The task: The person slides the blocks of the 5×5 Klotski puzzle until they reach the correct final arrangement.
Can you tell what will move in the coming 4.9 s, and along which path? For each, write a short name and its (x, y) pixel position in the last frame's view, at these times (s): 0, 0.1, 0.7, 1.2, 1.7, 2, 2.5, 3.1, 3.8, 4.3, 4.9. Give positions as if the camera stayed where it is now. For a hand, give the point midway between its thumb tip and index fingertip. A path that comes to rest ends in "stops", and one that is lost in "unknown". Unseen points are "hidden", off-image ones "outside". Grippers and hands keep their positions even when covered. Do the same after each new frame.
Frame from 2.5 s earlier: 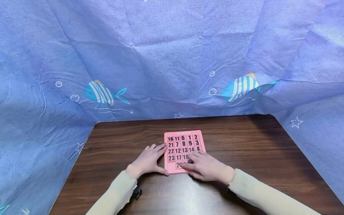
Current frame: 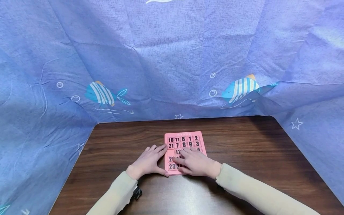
right hand: (175, 165) (175, 162) (174, 152) (175, 160) (173, 147) (173, 148) (174, 153) (175, 147) (182, 144) (180, 145) (187, 145)

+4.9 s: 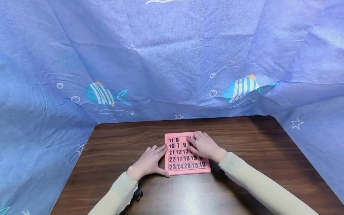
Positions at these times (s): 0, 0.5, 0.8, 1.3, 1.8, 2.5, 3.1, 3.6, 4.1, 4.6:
pink number tile 4: hidden hidden hidden hidden hidden (199, 150) (199, 150) (199, 150) (199, 150) (198, 144)
right hand: (187, 145) (187, 145) (183, 146) (197, 144) (194, 145) (198, 150) (198, 146) (199, 148) (204, 157) (202, 151)

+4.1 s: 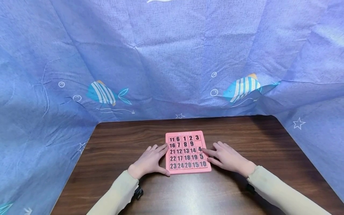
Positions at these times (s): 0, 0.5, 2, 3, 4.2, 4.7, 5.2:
pink number tile 5: (202, 156) (202, 156) (200, 150) stops
pink number tile 10: (203, 164) (203, 164) (203, 164) (202, 159) (201, 156) stops
pink number tile 15: (196, 164) (196, 164) (196, 164) (196, 164) (202, 164) stops
right hand: (205, 156) (203, 150) (203, 157) (206, 167) (207, 170) (201, 170) (192, 172)

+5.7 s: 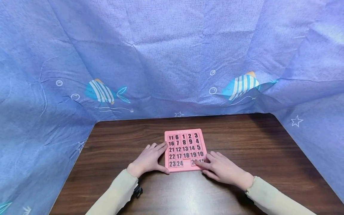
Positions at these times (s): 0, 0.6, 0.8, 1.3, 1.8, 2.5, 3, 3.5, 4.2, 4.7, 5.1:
pink number tile 23: (173, 164) (173, 164) (173, 164) (173, 164) (173, 164) (173, 164) (180, 163) stops
pink number tile 22: (172, 156) (172, 156) (172, 156) (172, 156) (172, 156) (172, 156) (172, 156) (172, 156) (172, 163) stops
pink number tile 24: (180, 164) (180, 164) (180, 163) (187, 163) stops
right hand: (198, 169) (186, 170) (182, 171) (189, 170) (187, 170) (175, 172) (183, 171) (176, 162) (175, 169) (174, 157) (173, 156)

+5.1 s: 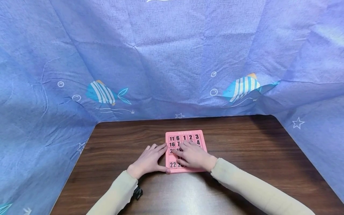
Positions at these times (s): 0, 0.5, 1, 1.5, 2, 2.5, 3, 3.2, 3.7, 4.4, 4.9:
pink number tile 21: (172, 151) (173, 158) stops
right hand: (174, 158) (175, 165) (175, 152) (175, 150) (175, 158) (175, 147) (174, 147) (174, 151) (179, 146) (172, 145) (185, 143)

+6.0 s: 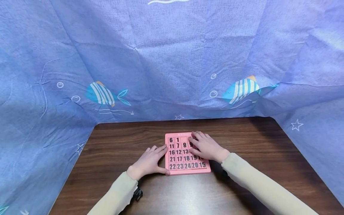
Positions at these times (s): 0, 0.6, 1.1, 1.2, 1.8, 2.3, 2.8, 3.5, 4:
right hand: (189, 145) (187, 146) (190, 144) (194, 144) (196, 144) (193, 145) (199, 151) (198, 145) (201, 152)

